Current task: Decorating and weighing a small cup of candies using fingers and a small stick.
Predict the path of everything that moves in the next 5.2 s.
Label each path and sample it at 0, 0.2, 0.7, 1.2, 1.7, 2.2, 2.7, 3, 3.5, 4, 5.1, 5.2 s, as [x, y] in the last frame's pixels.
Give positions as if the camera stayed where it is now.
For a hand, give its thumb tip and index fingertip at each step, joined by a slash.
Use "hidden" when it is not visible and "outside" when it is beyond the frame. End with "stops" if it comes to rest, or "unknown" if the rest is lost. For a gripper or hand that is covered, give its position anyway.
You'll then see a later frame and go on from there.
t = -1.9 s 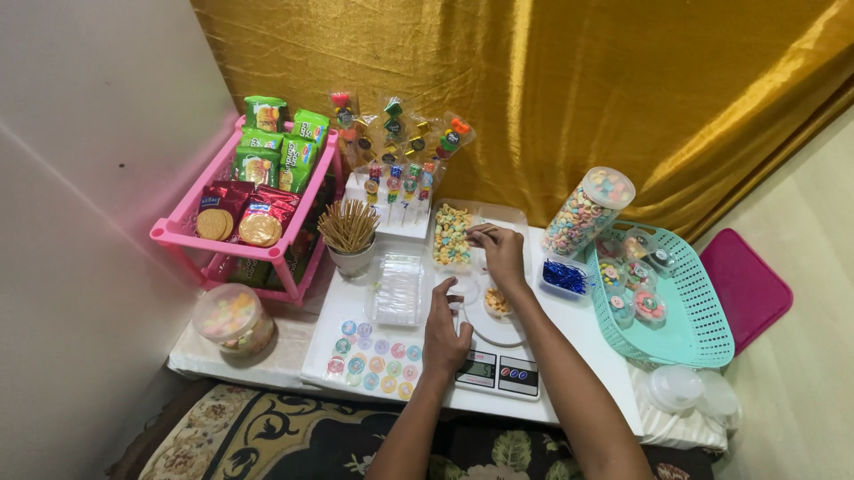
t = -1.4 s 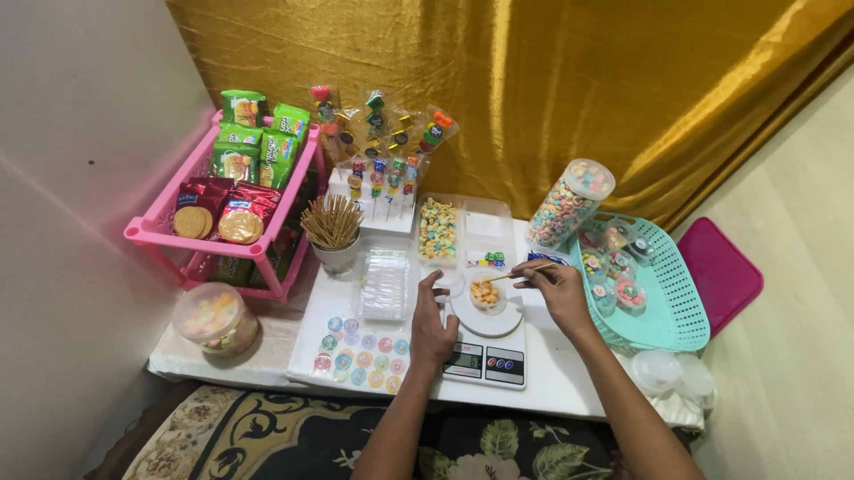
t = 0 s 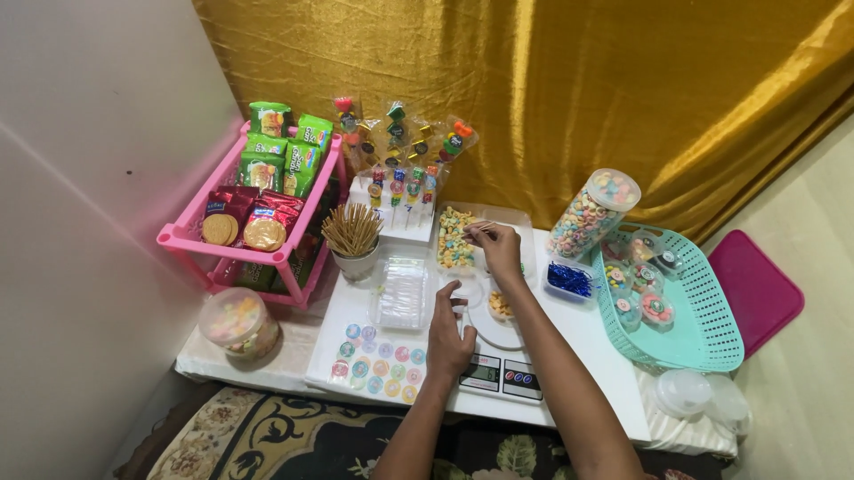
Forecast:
pair of thin wooden sticks: [475, 231] [477, 233] [476, 230] [513, 244] [547, 295] [548, 294] [544, 303] [539, 303] [541, 301] [542, 306] [515, 259] [505, 251]
right hand: [472, 230]/[464, 228] [470, 233]/[464, 231] [469, 235]/[464, 230] [518, 242]/[511, 241] [555, 292]/[546, 293] [552, 290]/[540, 295] [552, 295]/[539, 299] [544, 296]/[534, 300] [545, 294]/[534, 298] [546, 297]/[535, 302] [516, 253]/[507, 258] [505, 247]/[497, 253]

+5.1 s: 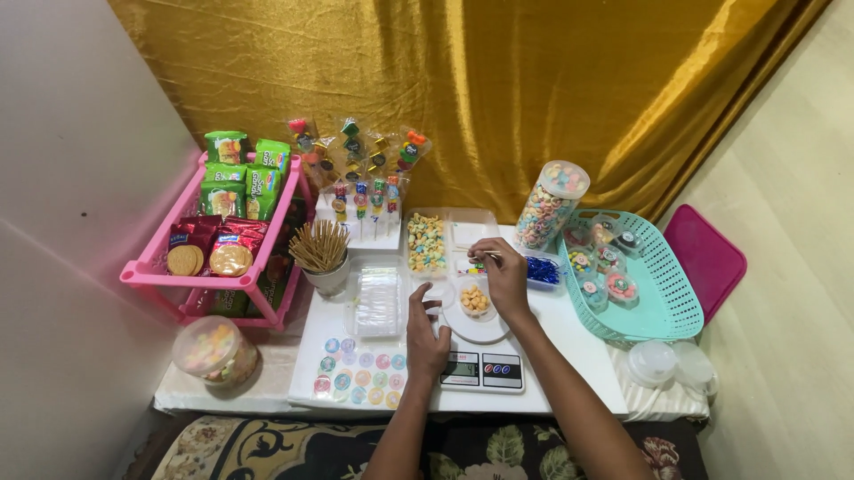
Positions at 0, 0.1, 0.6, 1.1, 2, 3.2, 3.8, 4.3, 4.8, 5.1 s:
pair of thin wooden sticks: [478, 252] [468, 246] [456, 236] [453, 235] [452, 229] [453, 233] [464, 229] [455, 235] [509, 268] [517, 285]
right hand: [478, 246]/[470, 253] [467, 243]/[461, 249] [454, 238]/[450, 240] [449, 237]/[444, 238] [447, 226]/[445, 228] [448, 237]/[446, 237] [456, 232]/[453, 232] [453, 239]/[446, 238] [501, 264]/[496, 266] [516, 281]/[511, 285]

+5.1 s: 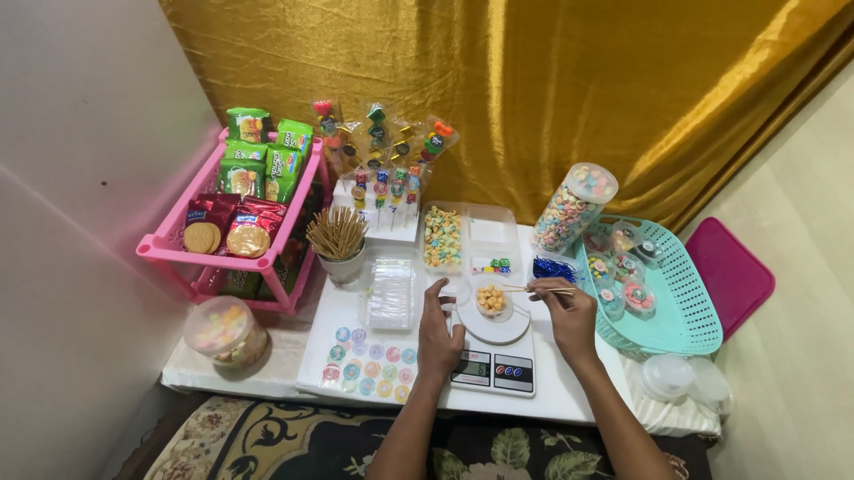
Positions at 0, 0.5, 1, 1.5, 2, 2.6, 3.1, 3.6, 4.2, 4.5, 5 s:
pair of thin wooden sticks: [536, 289] [476, 240] [470, 231] [474, 231] [490, 235] [531, 271] [539, 308] [531, 322] [526, 329] [535, 318] [537, 312]
right hand: [536, 285]/[530, 289] [474, 242]/[470, 242] [466, 233]/[463, 233] [470, 232]/[464, 232] [500, 233]/[492, 233] [540, 266]/[530, 267] [548, 304]/[534, 305] [528, 319]/[517, 317] [518, 325]/[511, 317] [531, 314]/[523, 306] [539, 309]/[529, 302]

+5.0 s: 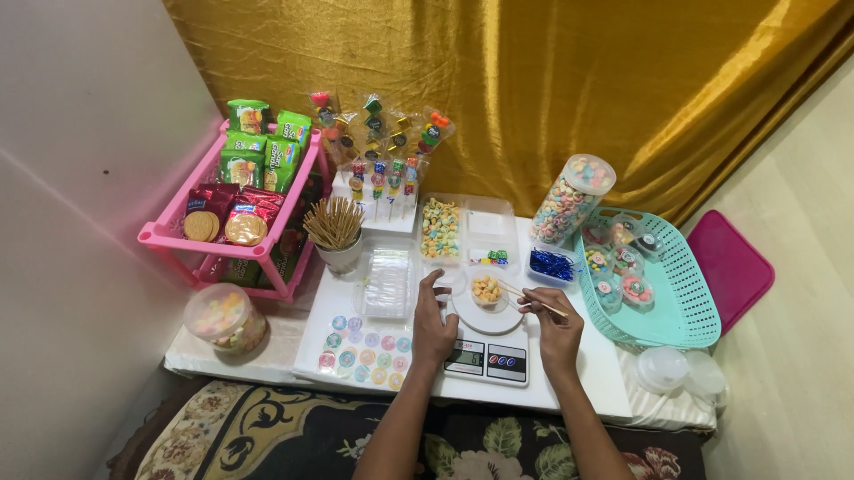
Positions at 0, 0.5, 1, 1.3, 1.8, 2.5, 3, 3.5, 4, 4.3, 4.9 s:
pair of thin wooden sticks: [531, 299] [530, 306] [531, 304] [534, 300] [534, 304] [529, 308] [528, 305] [534, 296] [483, 226] [470, 219] [464, 205]
right hand: [532, 296]/[523, 289] [524, 302]/[512, 293] [527, 299]/[517, 289] [532, 297]/[522, 292] [530, 300]/[524, 295] [523, 302]/[514, 296] [519, 300]/[511, 297] [535, 294]/[526, 291] [474, 226]/[468, 226] [463, 221]/[457, 219] [455, 205]/[450, 202]

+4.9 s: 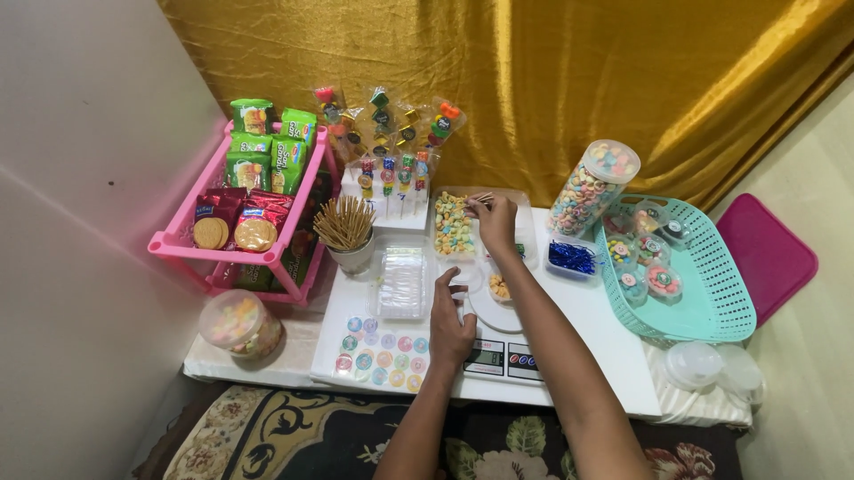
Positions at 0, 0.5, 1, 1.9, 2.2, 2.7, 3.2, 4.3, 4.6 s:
pair of thin wooden sticks: [479, 203] [480, 201] [487, 202] [558, 284] [566, 288] [563, 289] [580, 289] [557, 296] [556, 300]
right hand: [470, 203]/[465, 200] [469, 202]/[467, 199] [490, 202]/[483, 196] [563, 276]/[553, 282] [571, 279]/[559, 286] [566, 283]/[557, 284] [592, 279]/[586, 289] [555, 295]/[549, 296] [550, 298]/[544, 298]

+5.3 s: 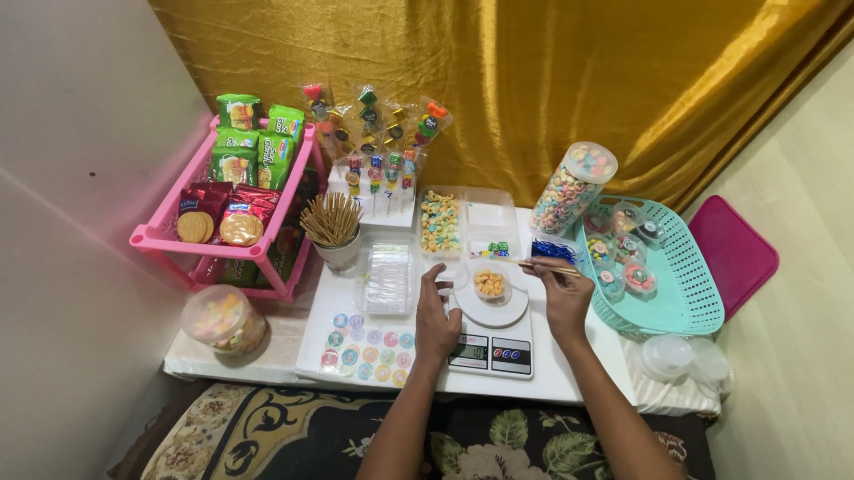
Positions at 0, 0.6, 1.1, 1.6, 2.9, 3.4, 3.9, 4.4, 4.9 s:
pair of thin wooden sticks: [546, 267] [477, 203] [466, 198] [472, 209] [533, 261] [522, 251] [468, 205] [460, 198] [458, 204]
right hand: [535, 263]/[527, 263] [471, 207]/[467, 203] [459, 203]/[458, 198] [467, 216]/[464, 213] [529, 262]/[522, 257] [512, 251]/[505, 250] [461, 212]/[456, 207] [454, 202]/[448, 198] [454, 207]/[447, 204]

